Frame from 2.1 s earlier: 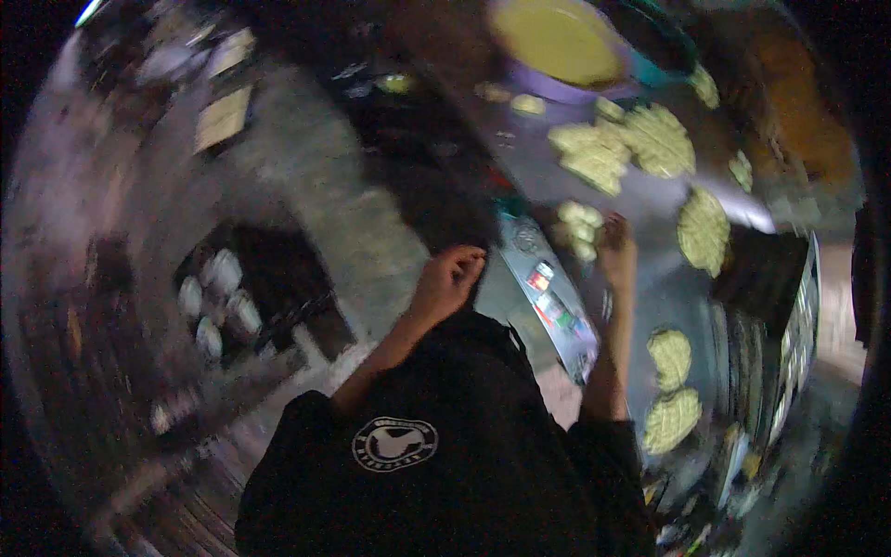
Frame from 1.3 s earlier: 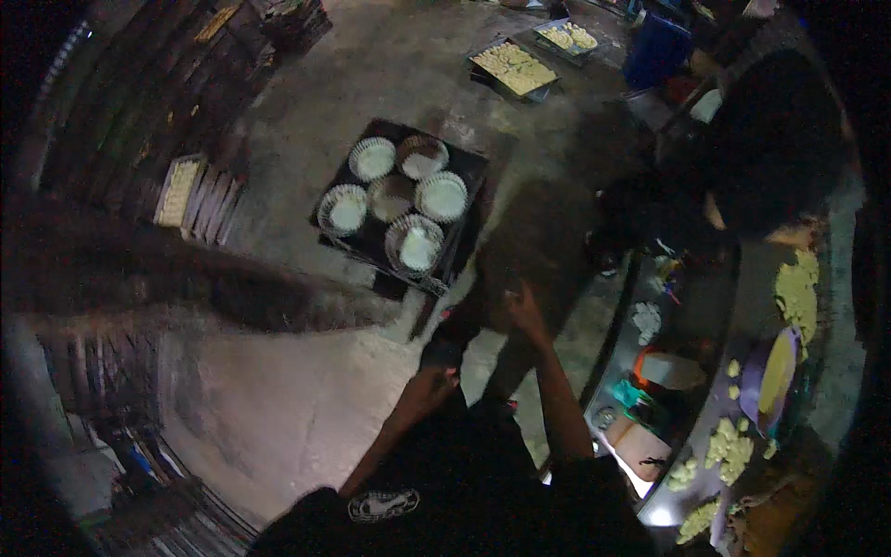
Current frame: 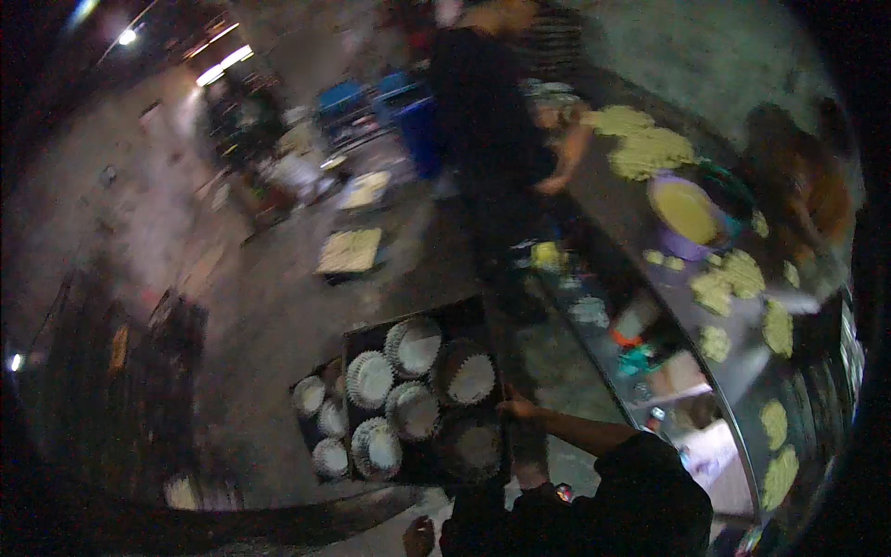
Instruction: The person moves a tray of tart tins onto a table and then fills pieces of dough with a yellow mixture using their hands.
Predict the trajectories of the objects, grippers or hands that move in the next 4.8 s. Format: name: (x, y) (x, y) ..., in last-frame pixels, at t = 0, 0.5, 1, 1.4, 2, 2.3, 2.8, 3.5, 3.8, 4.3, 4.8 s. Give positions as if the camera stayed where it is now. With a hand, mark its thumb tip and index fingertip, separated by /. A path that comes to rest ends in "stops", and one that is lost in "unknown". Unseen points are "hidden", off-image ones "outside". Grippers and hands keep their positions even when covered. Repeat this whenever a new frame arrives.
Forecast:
black tray of fluted tart tins: (420, 401) (632, 364) (650, 373) (648, 384) (683, 347) (682, 351) (679, 365) stops
cluster of filled dough balls: (713, 343) (713, 343) (713, 343) (713, 343) (713, 343) (713, 343) (713, 343) (430, 397) (413, 365) (475, 443) (765, 490)
left hand: (438, 492)/(431, 487) (535, 329)/(534, 315) (593, 243)/(595, 236) (625, 236)/(626, 230) (616, 204)/(616, 200) (619, 203)/(620, 199) (527, 296)/(546, 288) (334, 380)/(342, 382) (312, 371)/(322, 373) (380, 389)/(390, 390) (428, 410)/(438, 414)
right hand: (492, 407)/(492, 382) (662, 489)/(677, 452) (673, 518)/(699, 490) (671, 542)/(706, 526) (748, 458)/(764, 437) (745, 470)/(762, 446) outside/(696, 543) (346, 375)/(341, 348) (348, 353)/(351, 342) (438, 441)/(404, 424) (789, 471)/(765, 476)

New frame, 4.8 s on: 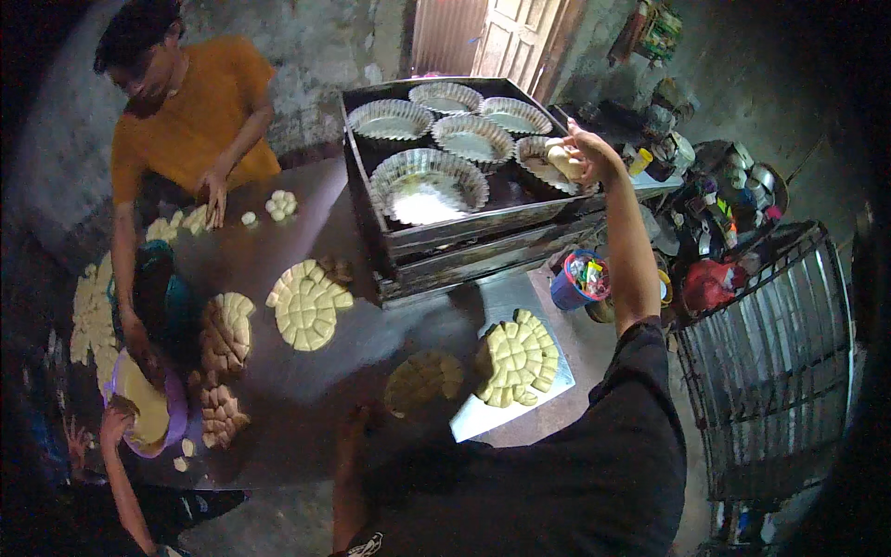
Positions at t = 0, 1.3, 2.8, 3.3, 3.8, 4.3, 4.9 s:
cluster of filled dough balls: (569, 162) (473, 198) hidden hidden hidden hidden hidden
small dough piece: hidden (304, 413) (165, 437) (190, 456) (312, 494) (306, 491) (272, 436)
left hand: (365, 407)/(372, 403) (282, 421)/(280, 406) (186, 475)/(189, 463) (179, 477)/(176, 452) (295, 484)/(302, 474) (290, 478)/(295, 461) (230, 427)/(237, 419)
right hand: (567, 120)/(559, 145) (302, 423)/(298, 401) (161, 450)/(154, 439) (200, 479)/(177, 455) (313, 518)/(294, 512) (307, 537)/(267, 506) (265, 442)/(265, 425)

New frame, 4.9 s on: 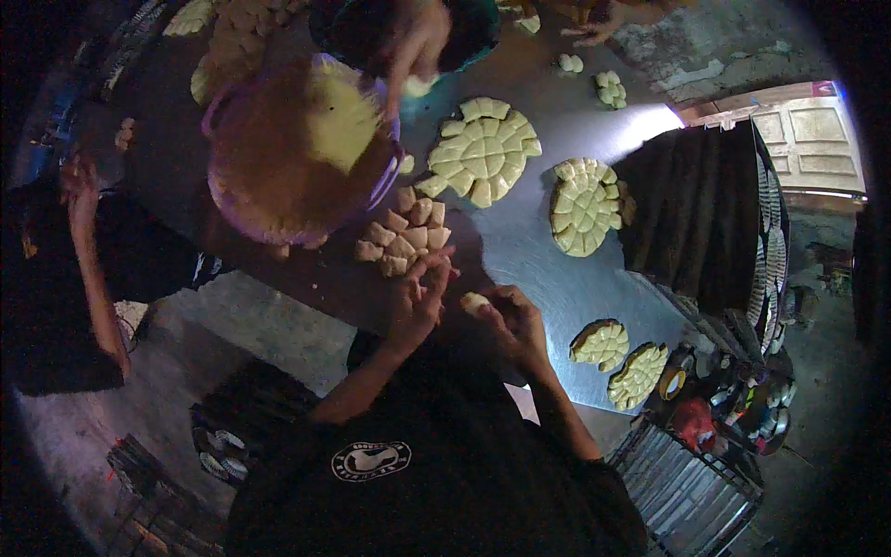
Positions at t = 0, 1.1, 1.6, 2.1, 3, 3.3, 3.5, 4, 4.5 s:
small dough piece: hidden (559, 408) (385, 397) (317, 225) (513, 425) (529, 470) (550, 483) (523, 413) (462, 299)
left hand: (449, 271)/(455, 261) (529, 397)/(527, 369) (468, 389)/(432, 330) (331, 278)/(331, 262) (495, 414)/(501, 378) (513, 427)/(521, 413) (531, 456)/(541, 444) (494, 381)/(514, 382) (427, 289)/(425, 271)
right hand: (477, 312)/(483, 289) (546, 390)/(566, 374) (414, 397)/(422, 303) (336, 242)/(328, 222) (515, 433)/(521, 422) (532, 475)/(536, 472) (552, 482)/(563, 478) (502, 426)/(524, 395) (470, 284)/(469, 276)

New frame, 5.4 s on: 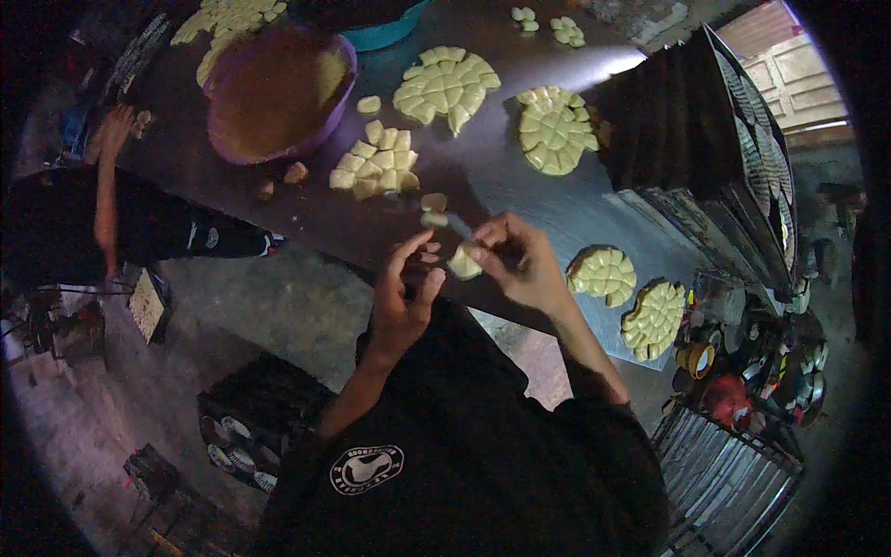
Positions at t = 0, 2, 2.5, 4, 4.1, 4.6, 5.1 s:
small dough piece: (466, 260) (350, 192) (500, 321) (404, 207) stops
small dough piece: hidden hidden hidden hidden hidden (418, 144) (524, 263)
left hand: (441, 270)/(435, 239) (335, 195)/(367, 183) (478, 286)/(486, 273) (353, 213)/(367, 205) (359, 212)/(368, 205) (396, 168)/(385, 130) (505, 281)/(501, 234)
right hand: (475, 252)/(478, 235) (389, 206)/(388, 172) (510, 345)/(509, 331) (422, 225)/(414, 213) (435, 221)/(424, 206) (410, 153)/(420, 136) (520, 261)/(529, 233)

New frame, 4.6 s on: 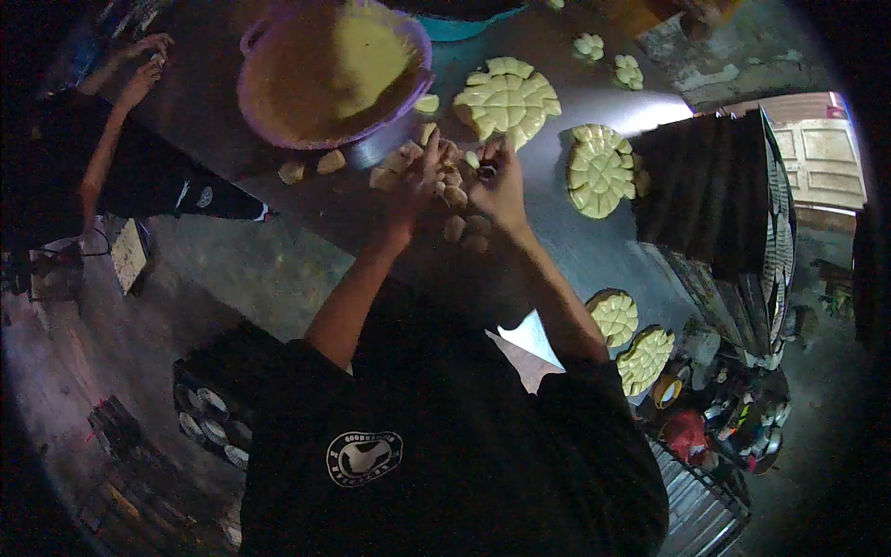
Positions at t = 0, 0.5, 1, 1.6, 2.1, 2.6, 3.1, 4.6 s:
small dough piece: (473, 160) (605, 360) (369, 352) (273, 122) (310, 177) (557, 392) (592, 456) (458, 254)
left hand: (444, 179)/(440, 136) (568, 348)/(569, 301) (463, 364)/(435, 277) (324, 192)/(324, 179) (297, 198)/(346, 171) (520, 351)/(528, 316) (562, 401)/(572, 390) (443, 241)/(456, 225)
right hand: (463, 167)/(477, 152) (573, 322)/(591, 302) (415, 308)/(418, 232) (319, 141)/(300, 120) (375, 181)/(369, 144) (532, 380)/(550, 362) (574, 425)/(590, 421) (452, 277)/(469, 262)

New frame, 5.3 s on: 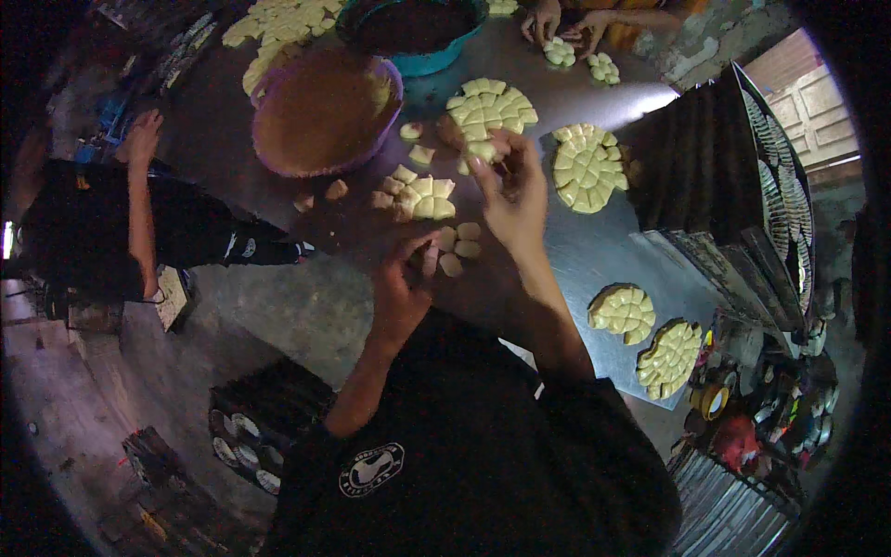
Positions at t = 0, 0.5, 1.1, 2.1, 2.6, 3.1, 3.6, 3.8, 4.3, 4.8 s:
small dough piece: (480, 152) (527, 309) (282, 178) (354, 183) (500, 328) (547, 388) (472, 317) (469, 291) (476, 265) (474, 263)
left hand: (436, 254)/(437, 236) (529, 359)/(527, 283) (325, 225)/(328, 210) (349, 203)/(380, 187) (486, 296)/(491, 275) (525, 361)/(533, 339) (468, 314)/(471, 312) (462, 299)/(455, 266) (456, 278)/(458, 231) (411, 281)/(404, 258)
right hand: (470, 165)/(491, 140) (518, 303)/(527, 255) (314, 181)/(309, 159) (395, 227)/(389, 181) (508, 353)/(504, 332) (533, 381)/(549, 359) (461, 336)/(480, 298) (472, 305)/(489, 287) (493, 269)/(497, 251) (432, 166)/(430, 155)

